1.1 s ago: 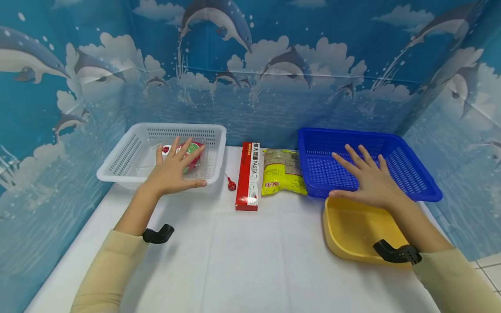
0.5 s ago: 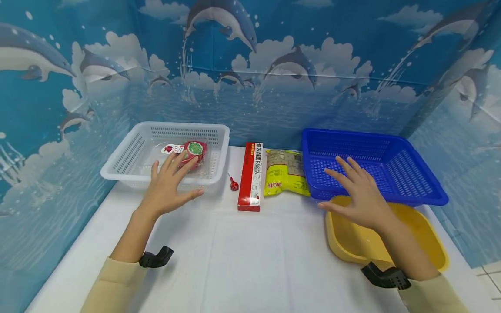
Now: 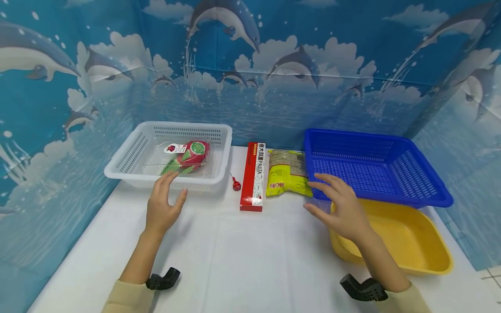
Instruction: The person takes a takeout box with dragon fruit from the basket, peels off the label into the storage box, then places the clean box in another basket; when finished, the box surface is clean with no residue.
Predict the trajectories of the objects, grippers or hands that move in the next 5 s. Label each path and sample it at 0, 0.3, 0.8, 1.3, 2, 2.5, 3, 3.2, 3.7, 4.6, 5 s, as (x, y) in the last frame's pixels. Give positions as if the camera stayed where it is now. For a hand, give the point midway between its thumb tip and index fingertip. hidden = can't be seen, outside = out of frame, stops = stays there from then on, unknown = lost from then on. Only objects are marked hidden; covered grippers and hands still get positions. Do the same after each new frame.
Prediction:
clear plastic takeout box with dragon fruit: (180, 157) (180, 157) (180, 157) (180, 157) (180, 157) (180, 157) (180, 157) (176, 158) (174, 157) (174, 155) (174, 149)
white label with red fruit picture: (175, 149) (175, 149) (175, 149) (175, 149) (175, 149) (175, 149) (175, 149) (175, 149) (172, 148) (171, 145) (171, 139)
left hand: (190, 181) (173, 182) (173, 176) stops
right hand: (314, 196) (301, 198) (271, 185) (247, 170) (219, 150) (212, 144) (205, 147) (205, 147) (208, 152) (209, 154) (214, 148)

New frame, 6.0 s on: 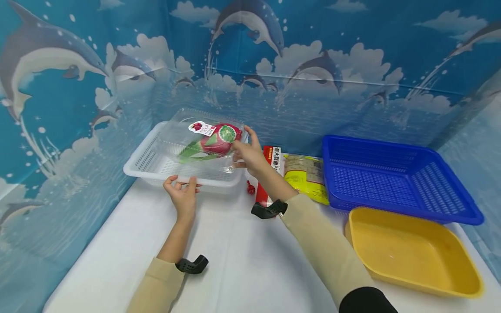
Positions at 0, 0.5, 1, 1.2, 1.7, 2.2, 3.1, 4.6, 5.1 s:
clear plastic takeout box with dragon fruit: (206, 141) (218, 140) (233, 143) (239, 145) (257, 154) (275, 163) (284, 193) (281, 239) (281, 238)
white label with red fruit picture: (202, 128) (215, 127) (232, 129) (238, 132) (257, 140) (275, 149) (284, 183) (277, 228) (278, 227)
right hand: (246, 136) (264, 134) (283, 136) (290, 139) (310, 149) (330, 158) (344, 188) (331, 233) (331, 234)

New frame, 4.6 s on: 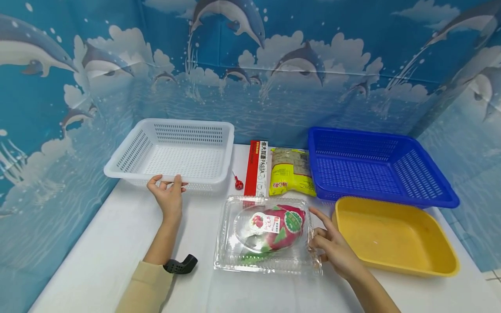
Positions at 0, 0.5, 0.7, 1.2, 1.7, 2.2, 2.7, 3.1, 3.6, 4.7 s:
white label with red fruit picture: (265, 223) (265, 221) (265, 221) (265, 221) (265, 221) (265, 221) (265, 221) (264, 221) (264, 221) (275, 218)
left hand: (177, 175) (182, 175) (182, 176) (186, 188) (224, 201) (240, 218) stops
right hand: (317, 225) (318, 226) (319, 228) (319, 221) (302, 212) (289, 217) (287, 218) (287, 219) (282, 216) (293, 210)

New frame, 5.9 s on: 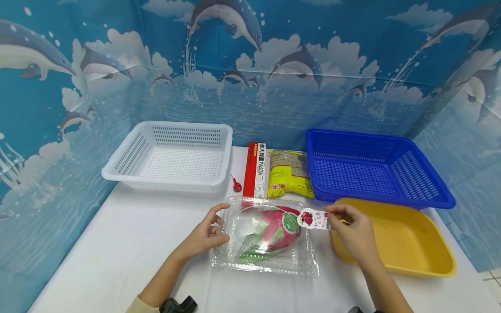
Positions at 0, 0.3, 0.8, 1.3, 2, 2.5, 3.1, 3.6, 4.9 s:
clear plastic takeout box with dragon fruit: (265, 235) (265, 235) (265, 235) (265, 235) (266, 234) (268, 233) (263, 236) (262, 235) (282, 203)
white label with red fruit picture: (314, 219) (327, 221) (353, 223) (364, 231) (359, 236) (358, 235) (354, 242) stops
left hand: (237, 221) (237, 221) (238, 221) (237, 220) (239, 223) (238, 224) (233, 225) (231, 224) (245, 188)
right hand: (335, 213) (349, 214) (374, 217) (387, 226) (381, 229) (382, 230) (382, 230) (395, 217) (406, 198)

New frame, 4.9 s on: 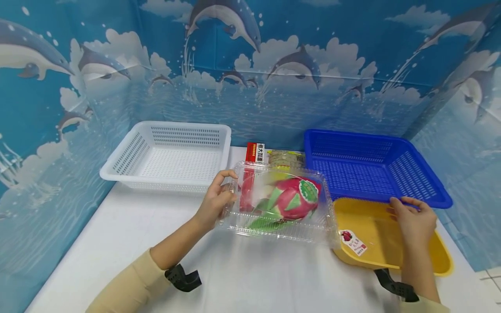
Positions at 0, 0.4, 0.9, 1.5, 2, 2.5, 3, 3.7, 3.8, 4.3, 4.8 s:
clear plastic takeout box with dragon fruit: (280, 203) (303, 184) (334, 164) (351, 154) (357, 153) (362, 157) (361, 165) (359, 170) (359, 170) (363, 170) (366, 170)
left hand: (243, 188) (265, 169) (292, 149) (314, 134) (330, 134) (342, 139) (347, 146) (349, 150) (350, 150) (353, 151) (347, 152)

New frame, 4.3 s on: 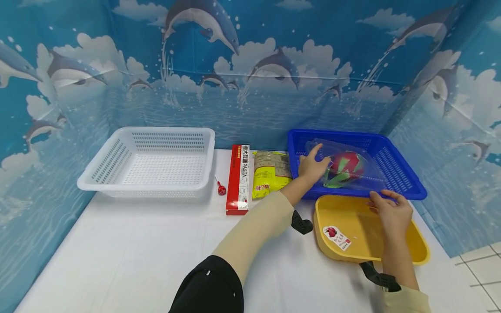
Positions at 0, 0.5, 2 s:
left hand: (333, 149) (328, 150) (326, 159)

